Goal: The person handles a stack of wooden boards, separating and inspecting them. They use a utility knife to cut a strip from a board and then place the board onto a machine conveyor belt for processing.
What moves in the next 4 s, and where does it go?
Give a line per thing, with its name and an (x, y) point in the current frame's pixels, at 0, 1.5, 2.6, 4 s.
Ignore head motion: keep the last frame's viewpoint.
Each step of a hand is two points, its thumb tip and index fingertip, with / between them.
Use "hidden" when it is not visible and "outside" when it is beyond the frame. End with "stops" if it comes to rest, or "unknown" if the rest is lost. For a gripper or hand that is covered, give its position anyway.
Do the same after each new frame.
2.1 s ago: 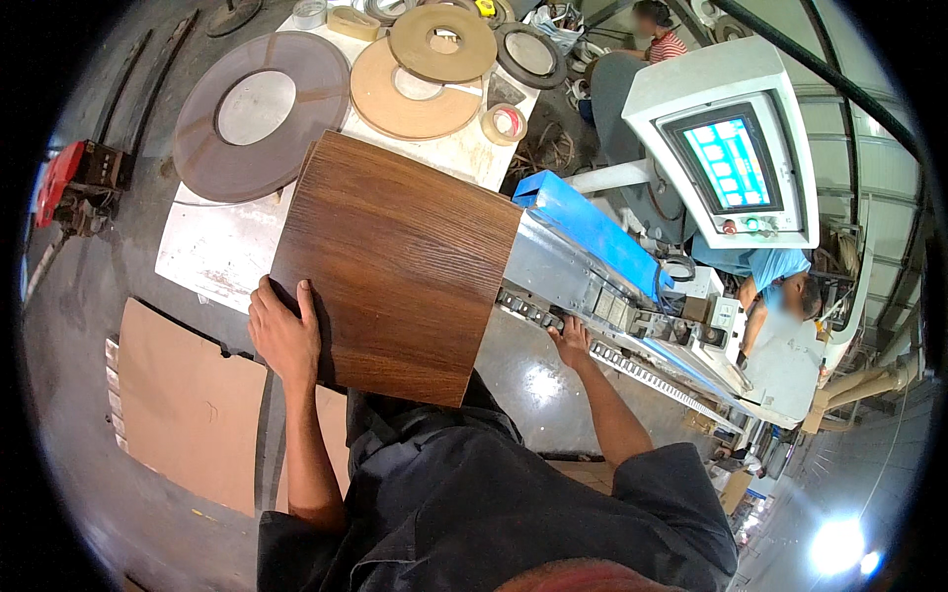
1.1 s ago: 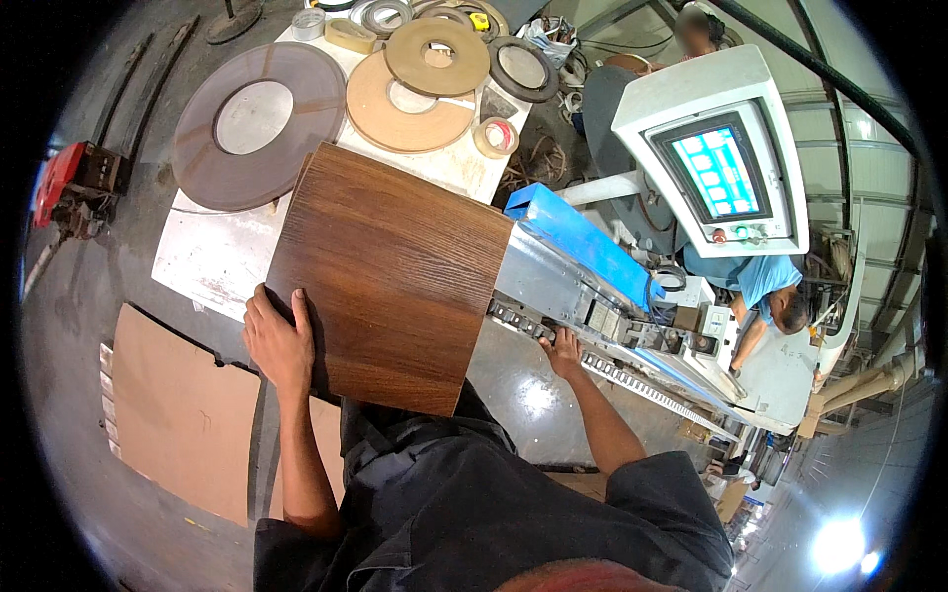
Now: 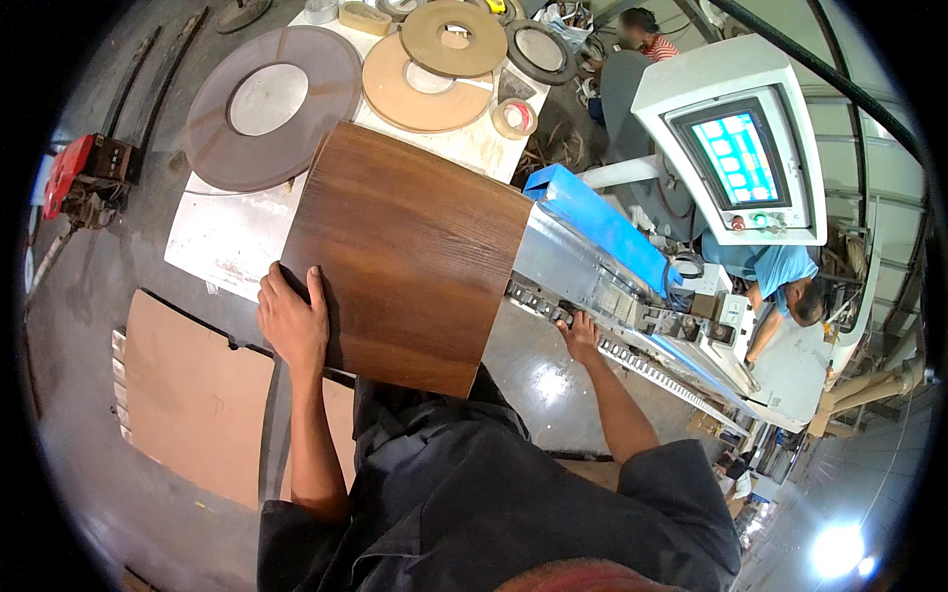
left hand: (310, 270)/(274, 265) (309, 269)/(272, 265) (311, 269)/(274, 265) (274, 246)/(247, 252)
right hand: (555, 322)/(572, 310) (553, 321)/(571, 308) (556, 320)/(573, 308) (535, 326)/(546, 302)

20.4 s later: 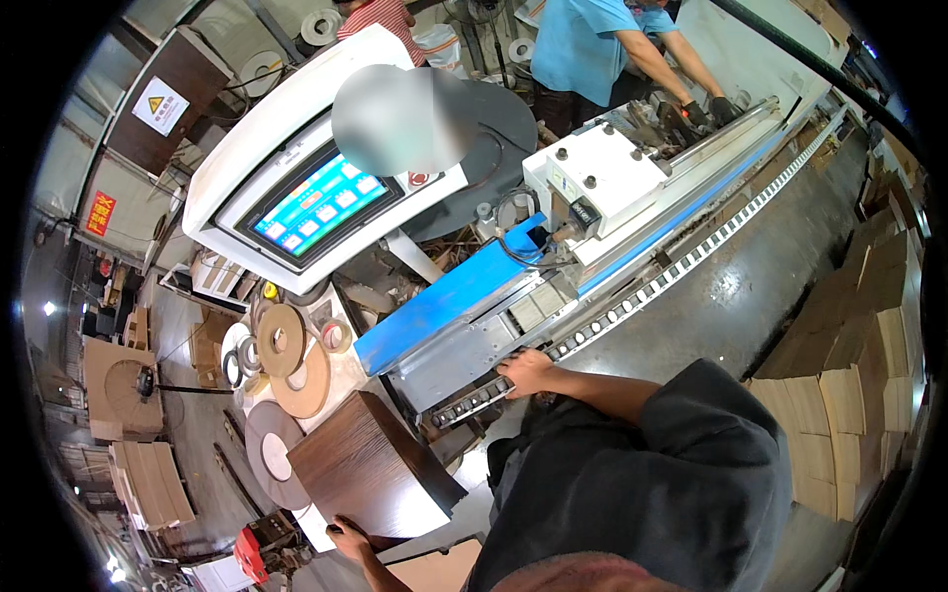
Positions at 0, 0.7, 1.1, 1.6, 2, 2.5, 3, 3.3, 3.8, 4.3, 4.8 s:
right hand: (510, 398)/(504, 371) (511, 397)/(505, 370) (507, 399)/(499, 371) (507, 397)/(501, 371) (507, 396)/(502, 371) (511, 397)/(503, 369) (512, 397)/(505, 368) (512, 397)/(506, 369) (515, 394)/(508, 369) (521, 387)/(516, 361) (526, 379)/(519, 351)

